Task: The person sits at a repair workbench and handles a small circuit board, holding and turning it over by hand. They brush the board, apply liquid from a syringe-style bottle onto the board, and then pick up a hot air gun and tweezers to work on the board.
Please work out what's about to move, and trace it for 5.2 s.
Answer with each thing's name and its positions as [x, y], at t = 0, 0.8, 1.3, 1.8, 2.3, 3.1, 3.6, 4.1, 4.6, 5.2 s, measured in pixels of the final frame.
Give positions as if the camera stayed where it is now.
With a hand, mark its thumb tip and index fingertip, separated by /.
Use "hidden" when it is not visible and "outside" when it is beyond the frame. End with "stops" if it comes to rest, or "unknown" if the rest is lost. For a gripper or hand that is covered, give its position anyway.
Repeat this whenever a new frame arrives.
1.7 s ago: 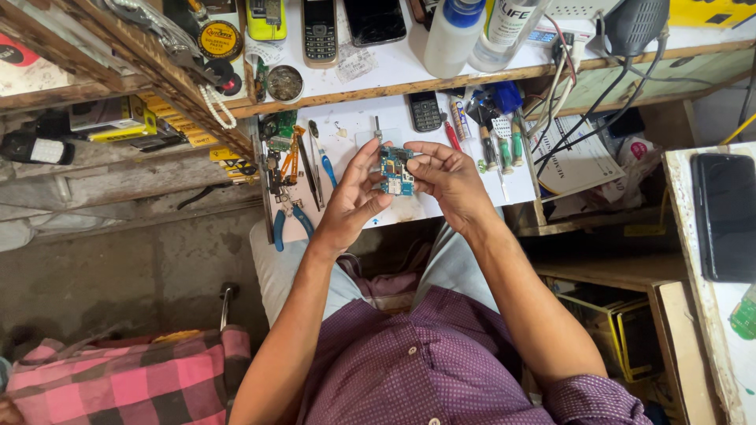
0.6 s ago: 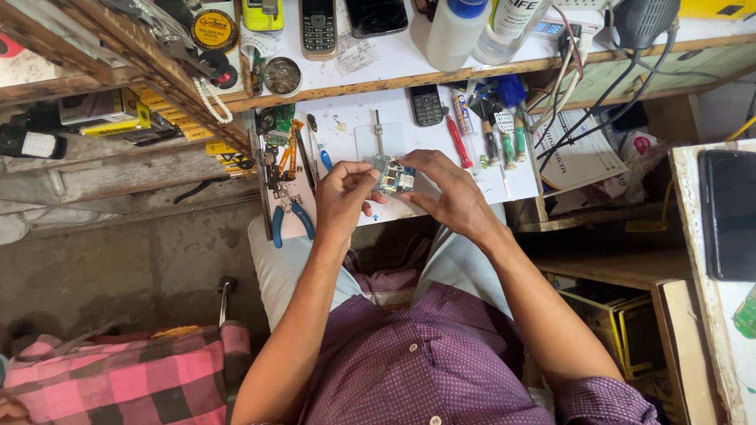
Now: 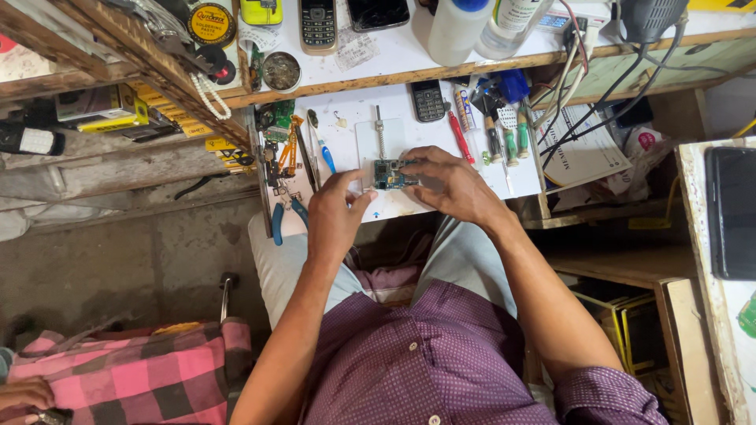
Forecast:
left hand: [373, 193]/[360, 173] [373, 192]/[368, 172] [374, 183]/[372, 166] [378, 178]/[378, 151] [377, 185]/[376, 153] [380, 189]/[376, 160] [380, 191]/[378, 159] [381, 197]/[375, 155] [378, 201]/[372, 153] [391, 206]/[365, 143]
right hand: [411, 194]/[404, 171] [410, 188]/[397, 168] [408, 190]/[395, 173] [409, 189]/[398, 174] [409, 189]/[396, 173] [408, 190]/[400, 153] [408, 190]/[402, 145] [409, 190]/[401, 145] [407, 193]/[401, 145] [415, 148]/[394, 114]

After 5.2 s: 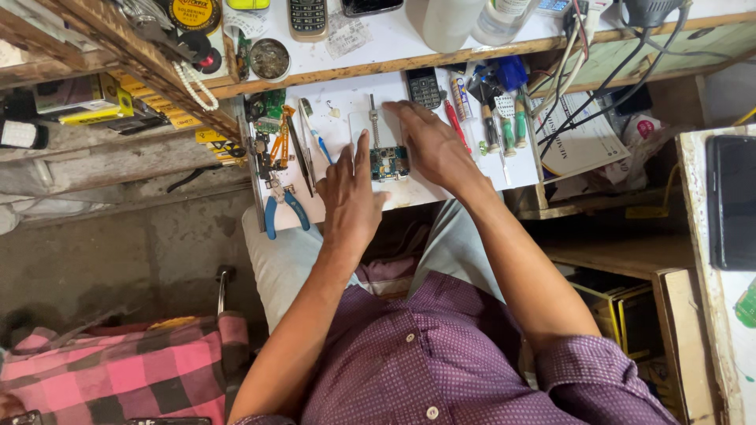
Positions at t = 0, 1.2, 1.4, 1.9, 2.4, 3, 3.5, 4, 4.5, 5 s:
small blue-green circuit board: [389, 163] [378, 174] [379, 175] [379, 176] [378, 177] [378, 177] [378, 177] [378, 177] hidden hidden
glass board holder with metal rod: [376, 136] [399, 161] [400, 163] [404, 167] [404, 167] [404, 167] [404, 167] [405, 168] [421, 164] [422, 163]
left hand: [387, 198]/[360, 134] [338, 159]/[351, 114] [337, 157]/[354, 111] [340, 151]/[360, 109] [338, 153]/[359, 112] [341, 160]/[357, 122] [343, 177]/[346, 148] [355, 180]/[353, 158] [421, 176]/[419, 155] [425, 169]/[422, 156]
right hand: [411, 138]/[389, 104] [437, 183]/[426, 155] [437, 191]/[427, 162] [431, 205]/[427, 174] [421, 214]/[424, 181] [420, 213]/[425, 180] [437, 176]/[433, 158] [433, 175]/[429, 155] [440, 169]/[436, 146] [437, 168]/[434, 155]

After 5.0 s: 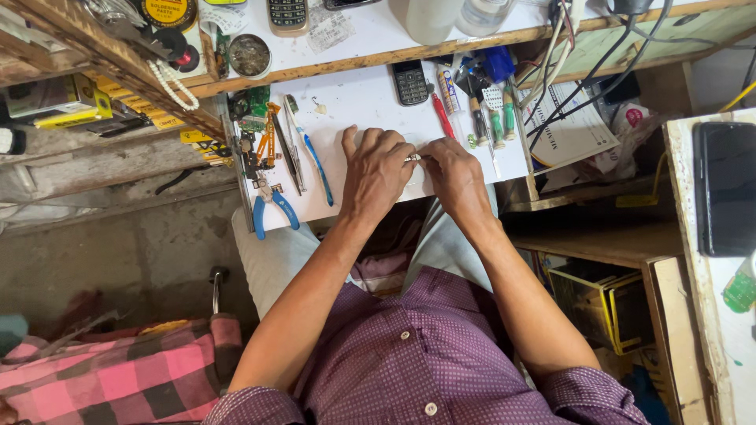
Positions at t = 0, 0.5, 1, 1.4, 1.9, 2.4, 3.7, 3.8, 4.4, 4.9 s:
red-handled pry tool: [442, 117] [442, 117] [442, 117] [442, 117] [437, 107] [445, 126] [415, 118] stops
right hand: [427, 163]/[423, 149] [431, 162]/[424, 150] [432, 155]/[425, 145] [431, 134]/[425, 125] [439, 103]/[450, 101] [457, 131]/[461, 123] [479, 127]/[481, 109] [480, 124]/[486, 107] [481, 116]/[488, 106] [468, 131]/[484, 113]

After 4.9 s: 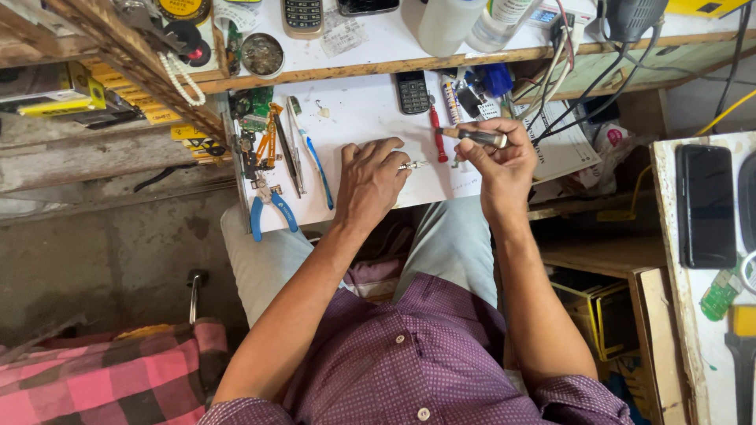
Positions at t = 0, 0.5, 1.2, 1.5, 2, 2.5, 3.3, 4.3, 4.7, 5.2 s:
black-handled screwdriver: [476, 137] [436, 151] [431, 151] [416, 150] [420, 151] [430, 152] [421, 152] [495, 138] [494, 132] [469, 111]
left hand: [408, 172]/[404, 163] [408, 174]/[405, 162] [408, 173]/[404, 161] [408, 172]/[402, 158] [405, 173]/[400, 159] [405, 175]/[403, 161] [404, 170]/[402, 159] [408, 175]/[406, 158] [401, 162]/[394, 139] [340, 201]/[326, 173]
right hand: [466, 141]/[482, 125] [435, 158]/[454, 131] [424, 158]/[442, 130] [421, 156]/[422, 129] [415, 154]/[423, 136] [419, 151]/[437, 138] [420, 156]/[427, 142] [498, 132]/[529, 119] [486, 127]/[488, 118] [465, 127]/[462, 109]

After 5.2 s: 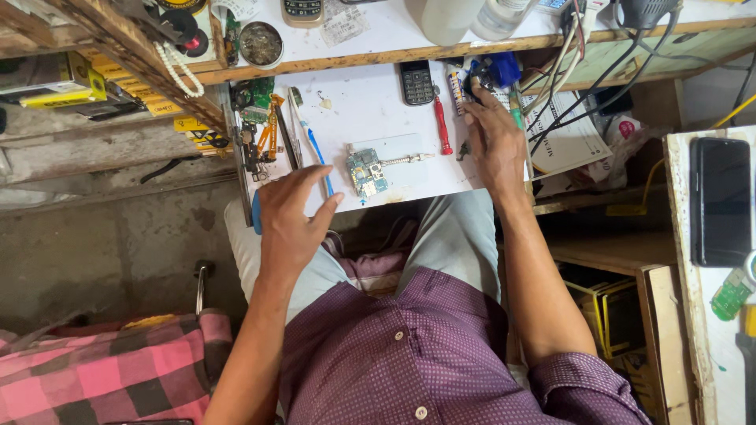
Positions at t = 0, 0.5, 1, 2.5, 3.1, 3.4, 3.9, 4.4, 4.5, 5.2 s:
left hand: [341, 194]/[328, 166] [348, 183]/[345, 151] [348, 150]/[356, 147] [350, 176]/[353, 152] [354, 190]/[353, 147] [354, 190]/[353, 148] [351, 160]/[350, 149] [351, 151]/[350, 142] [350, 153]/[350, 143] [355, 191]/[352, 186]
right hand: [470, 119]/[467, 101] [381, 203]/[372, 138] [382, 202]/[366, 153] [380, 198]/[369, 167] stops

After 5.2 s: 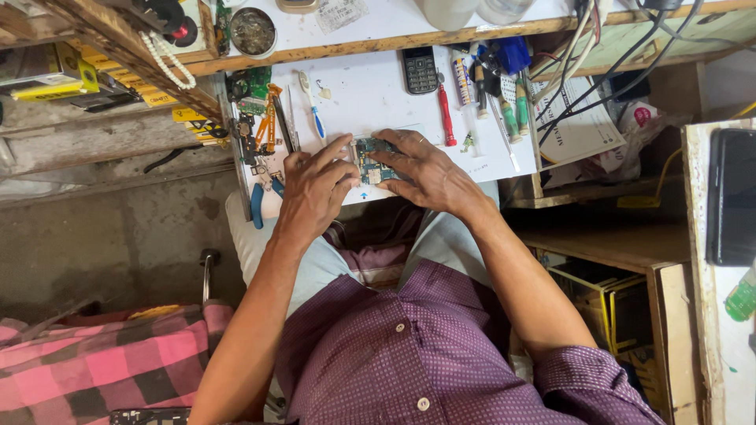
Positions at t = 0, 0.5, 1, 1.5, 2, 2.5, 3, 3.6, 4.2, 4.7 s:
left hand: [356, 183]/[354, 178] [356, 183]/[353, 178] [356, 183]/[355, 177] [357, 185]/[354, 179] [358, 186]/[352, 177] [359, 188]/[350, 167] [360, 193]/[351, 165] [289, 193]/[278, 188] [358, 253]/[350, 250] [369, 266]/[361, 266]
right hand: [387, 188]/[371, 154] [386, 186]/[372, 151] [387, 184]/[371, 147] [384, 183]/[370, 149] [382, 186]/[369, 151] [386, 192]/[369, 145] [398, 192]/[385, 125] [495, 188]/[503, 185] [500, 155]/[502, 145] [457, 112]/[467, 86]

